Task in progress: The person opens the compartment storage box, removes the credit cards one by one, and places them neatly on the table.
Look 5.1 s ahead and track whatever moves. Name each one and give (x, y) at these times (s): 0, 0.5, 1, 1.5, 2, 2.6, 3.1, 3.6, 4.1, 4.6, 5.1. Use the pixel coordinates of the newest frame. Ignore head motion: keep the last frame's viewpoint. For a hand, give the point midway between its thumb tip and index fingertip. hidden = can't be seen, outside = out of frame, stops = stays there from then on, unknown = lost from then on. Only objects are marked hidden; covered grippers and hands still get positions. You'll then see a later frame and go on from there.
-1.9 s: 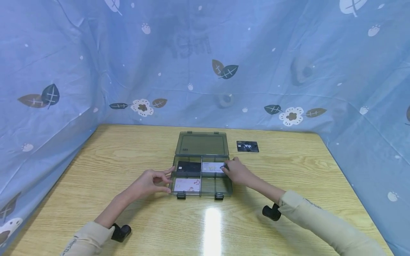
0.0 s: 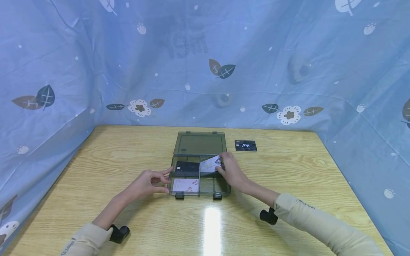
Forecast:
pale lavender patterned card: (211, 164) (211, 165) (216, 162) (229, 159) (247, 157) (254, 162) (251, 161) stops
right hand: (218, 163) (217, 164) (223, 161) (238, 158) (256, 156) (264, 161) (262, 160) (259, 158) (258, 159) stops

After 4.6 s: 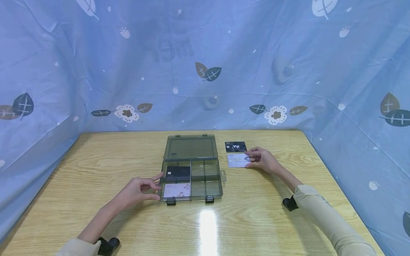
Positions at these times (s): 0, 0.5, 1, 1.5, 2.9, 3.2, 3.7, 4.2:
right hand: (247, 161) (247, 161) (248, 161) (248, 161) (250, 159) (245, 166) (228, 181) (212, 188)

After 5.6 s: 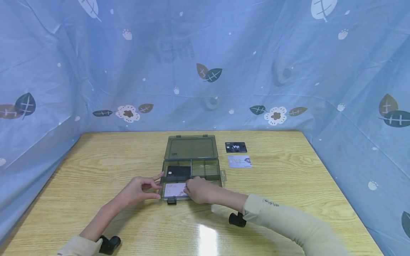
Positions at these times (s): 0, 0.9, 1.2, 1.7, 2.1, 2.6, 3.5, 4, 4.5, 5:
pink floral card: (177, 190) (175, 189) (174, 190) (181, 186) (184, 184) (190, 181) (217, 179) (233, 180) (247, 182) (251, 184)
right hand: (187, 194) (185, 192) (186, 186) (185, 177) (188, 181) (197, 178) (226, 180) (243, 180) (257, 182) (260, 184)

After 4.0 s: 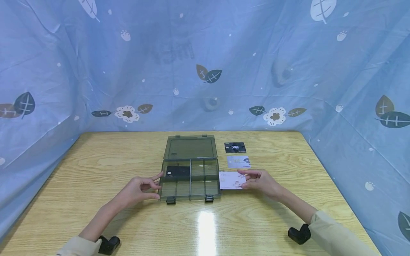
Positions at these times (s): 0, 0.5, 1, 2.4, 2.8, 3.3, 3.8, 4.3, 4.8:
pink floral card: (233, 180) (247, 183) (250, 185) (243, 176) stops
right hand: (242, 180) (256, 183) (259, 184) (252, 177) stops

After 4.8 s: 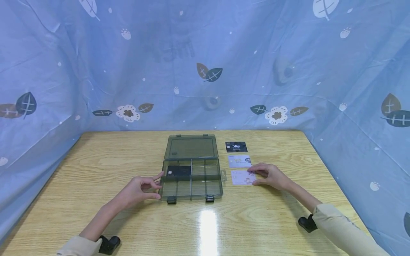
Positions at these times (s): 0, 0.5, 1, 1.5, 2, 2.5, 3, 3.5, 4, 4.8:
right hand: (251, 178) (251, 178) (257, 167) (248, 167) (221, 171) (195, 168) (189, 172) unknown

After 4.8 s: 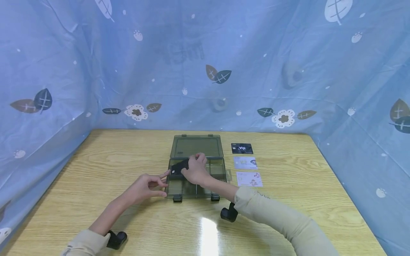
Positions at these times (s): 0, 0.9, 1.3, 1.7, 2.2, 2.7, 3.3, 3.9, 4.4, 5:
plain black chip card: (181, 167) (184, 166) (184, 166) (187, 165) (197, 163) (207, 167) (219, 178) (234, 183) (245, 188) (251, 194)
right hand: (185, 166) (189, 165) (190, 164) (195, 163) (206, 162) (216, 168) (229, 177) (245, 183) (255, 189) (260, 195)

